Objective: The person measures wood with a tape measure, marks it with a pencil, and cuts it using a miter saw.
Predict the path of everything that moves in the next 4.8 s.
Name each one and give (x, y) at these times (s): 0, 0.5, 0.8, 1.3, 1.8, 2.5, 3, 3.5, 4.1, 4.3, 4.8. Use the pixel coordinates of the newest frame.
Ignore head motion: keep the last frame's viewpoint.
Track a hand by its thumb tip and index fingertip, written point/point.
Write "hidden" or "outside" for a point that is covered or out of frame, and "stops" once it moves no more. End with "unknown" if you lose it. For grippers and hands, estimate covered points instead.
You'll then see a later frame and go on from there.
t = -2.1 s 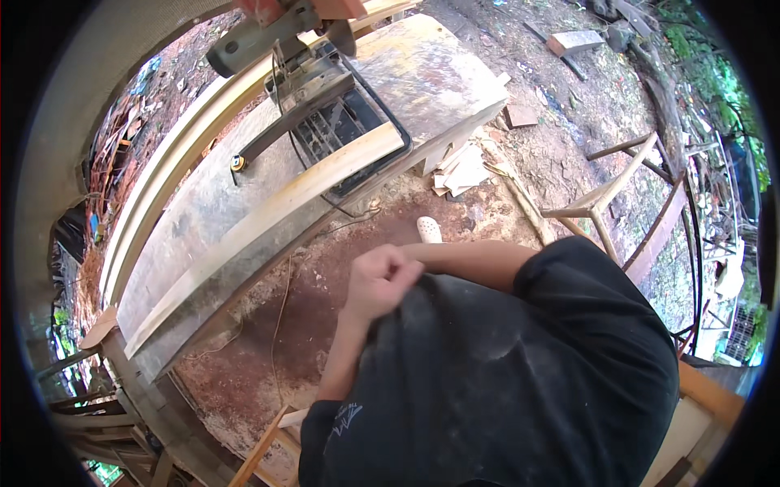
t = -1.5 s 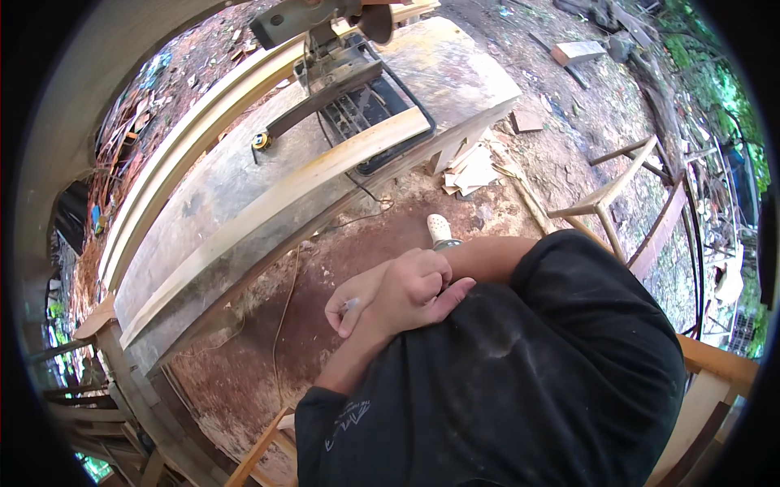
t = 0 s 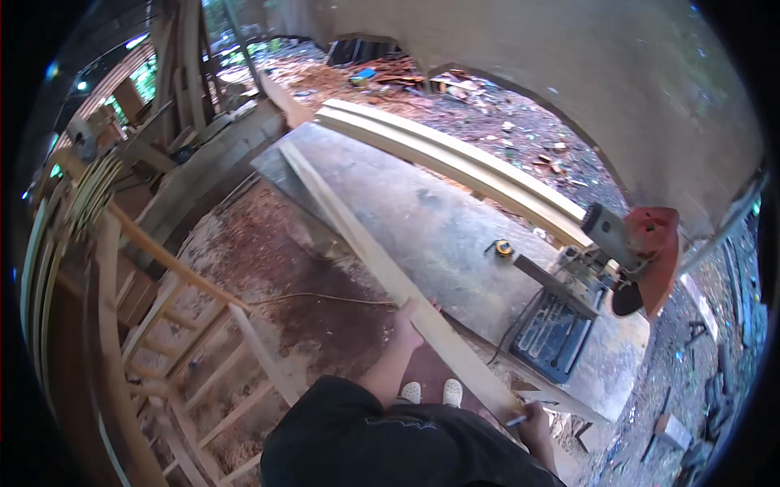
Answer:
long pale wooden plank: (400, 287) (374, 236) (283, 193) (174, 229) (132, 361) hidden hidden hidden hidden hidden hidden
white marking pen: (517, 420) hidden hidden hidden hidden hidden hidden hidden (452, 316) (460, 304) (476, 278)
left hand: (412, 300)/(428, 301) (381, 260)/(389, 250) (328, 232)/(311, 210) (261, 322)/(234, 287) (188, 422)/(147, 391) unknown
right hand: (516, 416)/(531, 409) (539, 426)/(545, 421) (469, 369)/(468, 362) (415, 351)/(412, 345) (420, 339)/(420, 333) (417, 88)/(398, 82) outside (288, 221)/(288, 223) (443, 316)/(447, 317) (457, 290)/(455, 296) (475, 271)/(486, 266)

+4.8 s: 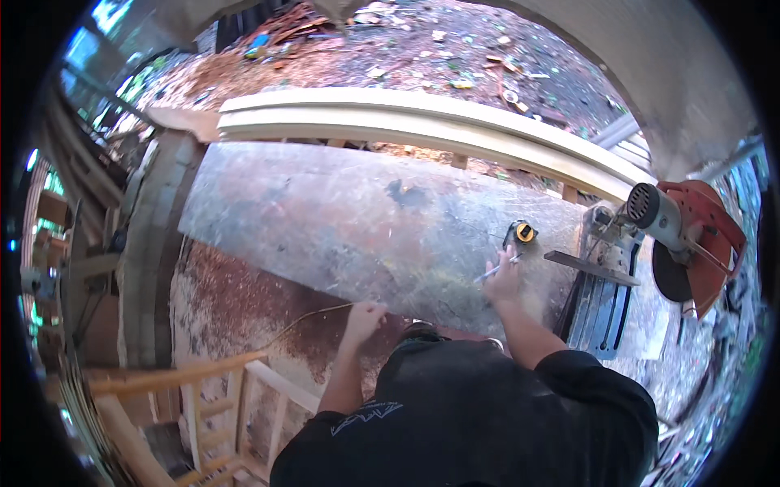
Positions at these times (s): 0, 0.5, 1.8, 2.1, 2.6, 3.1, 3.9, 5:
long yellowish wooden plank: (408, 131) (457, 139) (493, 111) (492, 148) (466, 311) (472, 278) (377, 237) (459, 260)
white marking pen: (495, 270) (489, 280) (486, 299) (516, 328) hidden hidden hidden hidden
left hand: (387, 304)/(385, 317) (451, 151)/(444, 143) (350, 125)/(324, 128) (325, 157)/(307, 153) (350, 252)/(332, 234) (333, 246)/(328, 237) (374, 241)/(363, 236) (315, 226)/(320, 224)
right hand: (492, 261)/(502, 252) (486, 272)/(497, 266) (480, 295)/(485, 293) (508, 314)/(500, 319) (572, 359)/(566, 344) (528, 311)/(515, 305) (541, 305)/(534, 304) (507, 278)/(496, 279)

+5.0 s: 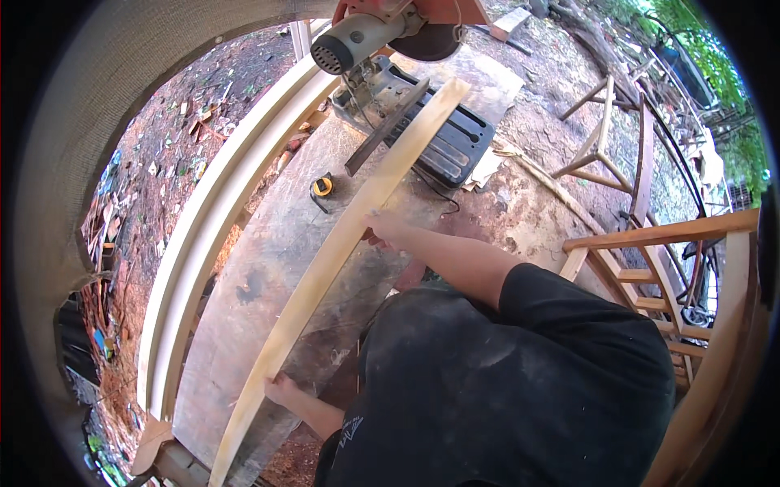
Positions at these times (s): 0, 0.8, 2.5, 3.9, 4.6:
long yellowish wooden plank: (331, 258) (313, 265) (326, 241) stops
white marking pen: hidden hidden hidden (467, 12) (481, 27)
red miter saw: (396, 24) (396, 24) (417, 29) (427, 52) (426, 52)
left hand: (263, 377)/(263, 372) (254, 377)/(255, 372) (379, 195)/(354, 193) (385, 189)/(363, 193) (384, 185)/(358, 189)
right hand: (362, 220)/(361, 230) (348, 218)/(347, 232) (415, 1)/(408, 7) (454, 39)/(454, 47) (466, 50)/(457, 52)

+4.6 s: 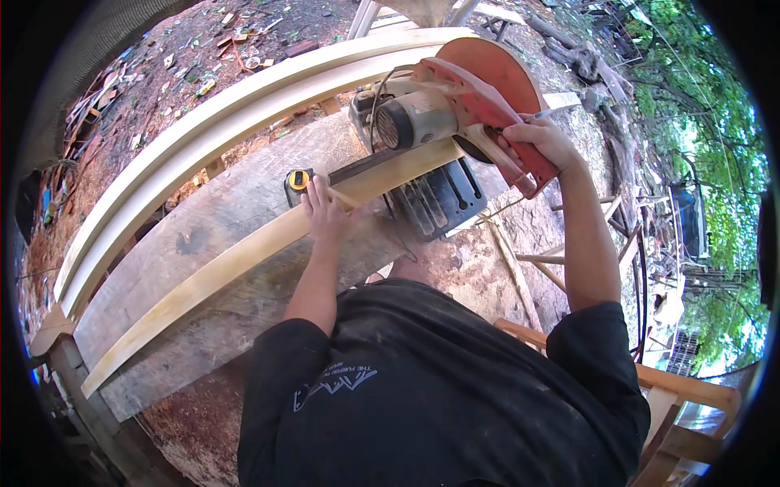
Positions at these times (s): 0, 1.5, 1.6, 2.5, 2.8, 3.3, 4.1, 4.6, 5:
long yellowish wooden plank: (283, 231) (271, 219) (274, 216) (287, 258) (287, 258) (287, 246) (358, 319) (392, 342) (365, 321)
white marking pen: (536, 117) (612, 127) (649, 148) (455, 126) hidden hidden hidden hidden (499, 284)
red miter saw: (469, 103) (463, 79) (467, 66) stops
small wooden offcut: hidden (582, 167) (582, 167) (424, 132) (471, 199) hidden hidden hidden hidden
left hand: (360, 205)/(334, 196) (324, 198)/(320, 204) (326, 197)/(323, 201) (336, 314)/(338, 315) (337, 329)/(339, 328) (291, 256)/(297, 257) (363, 318)/(366, 311) (258, 377)/(253, 364) (283, 424)/(274, 386)
right hand: (508, 131)/(499, 125) (623, 116)/(607, 97) (649, 127)/(636, 112) (449, 132)/(443, 139) (495, 194)/(496, 201) (520, 235)/(513, 241) (497, 271)/(492, 270) (551, 288)/(541, 293) (504, 279)/(513, 273)

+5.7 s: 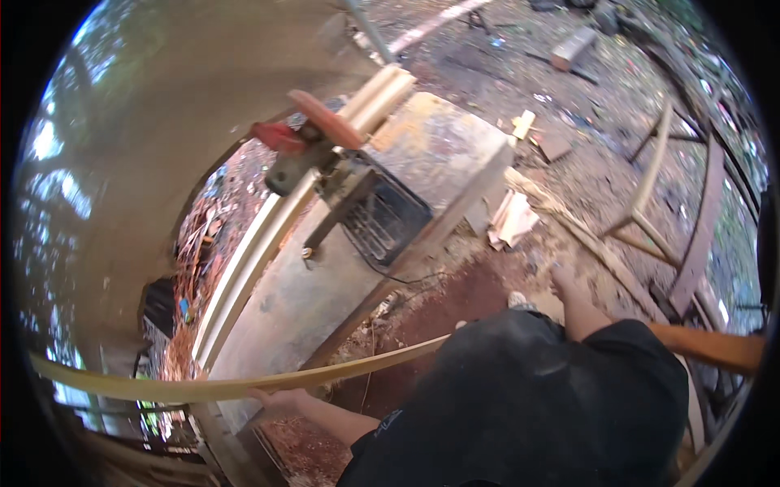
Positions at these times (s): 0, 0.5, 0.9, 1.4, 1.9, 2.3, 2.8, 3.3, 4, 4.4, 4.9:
long yellowish wooden plank: (250, 388) (243, 321) (444, 280) (375, 340) (332, 327) (325, 314) (277, 350) stops
yellow and black tape measure: (307, 253) (307, 253) (307, 253) (307, 253) (307, 253) (307, 253) (315, 249) (339, 289) (328, 306) (356, 298) (365, 284)
white marking pen: hidden hidden hidden hidden hidden (415, 251) (382, 274) (356, 285) (363, 292) (370, 296) hidden
left hand: (247, 391)/(251, 383) (291, 360)/(305, 358) (401, 336)/(398, 353) (371, 328)/(362, 339) (373, 294)/(370, 302) (314, 314)/(310, 326) (328, 251)/(323, 249) (350, 280)/(357, 281) (265, 387)/(268, 386) (331, 320)/(337, 320) (267, 392)/(267, 394)
right hand: (550, 267)/(553, 274) (576, 217)/(570, 228) (598, 118)/(573, 121) (545, 184)/(535, 186) (448, 227)/(441, 230) (414, 245)/(419, 250) (367, 275)/(379, 280) (347, 298)/(346, 273) (359, 299)/(367, 299) (366, 294)/(372, 296) (442, 251)/(447, 249)

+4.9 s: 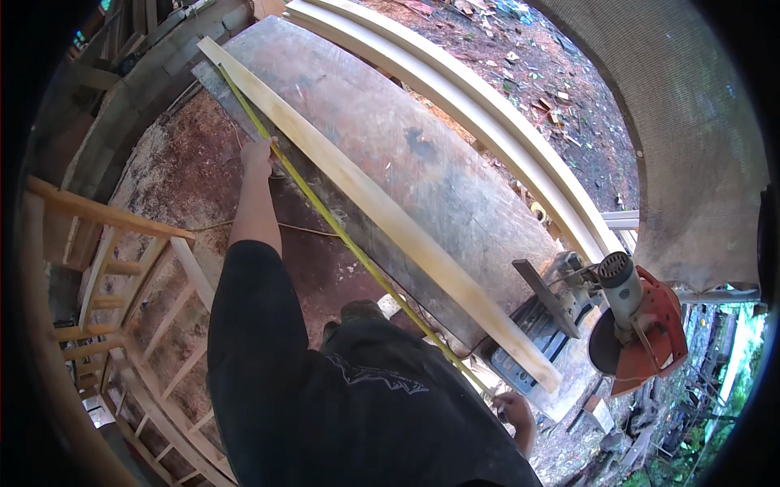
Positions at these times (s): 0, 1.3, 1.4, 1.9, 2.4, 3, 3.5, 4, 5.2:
long yellowish wooden plank: (372, 198) (372, 198) (372, 198) (372, 198) (372, 198) (460, 299) (489, 324) stops
yellow and black tape measure: (500, 404) (415, 232) (415, 233) (452, 315) (509, 379) (541, 397) (550, 398) stops
white marking pen: hidden (401, 206) (401, 208) (438, 304) (498, 373) (532, 390) (547, 389) (574, 425) (536, 372)
left hand: (272, 140)/(268, 141) (310, 295)/(307, 301) (318, 286)/(314, 293) (307, 256)/(308, 266) (444, 221)/(436, 213) (473, 298)/(462, 281) (502, 407)/(504, 392) (507, 409)/(508, 397) (493, 334)/(477, 305)
right hand: (494, 401)/(493, 401) (402, 216)/(405, 216) (404, 216)/(407, 215) (439, 308)/(442, 307) (491, 382)/(499, 373) (529, 393)/(536, 393) (542, 392)/(548, 394) (575, 411)/(572, 406) (526, 366)/(524, 363)

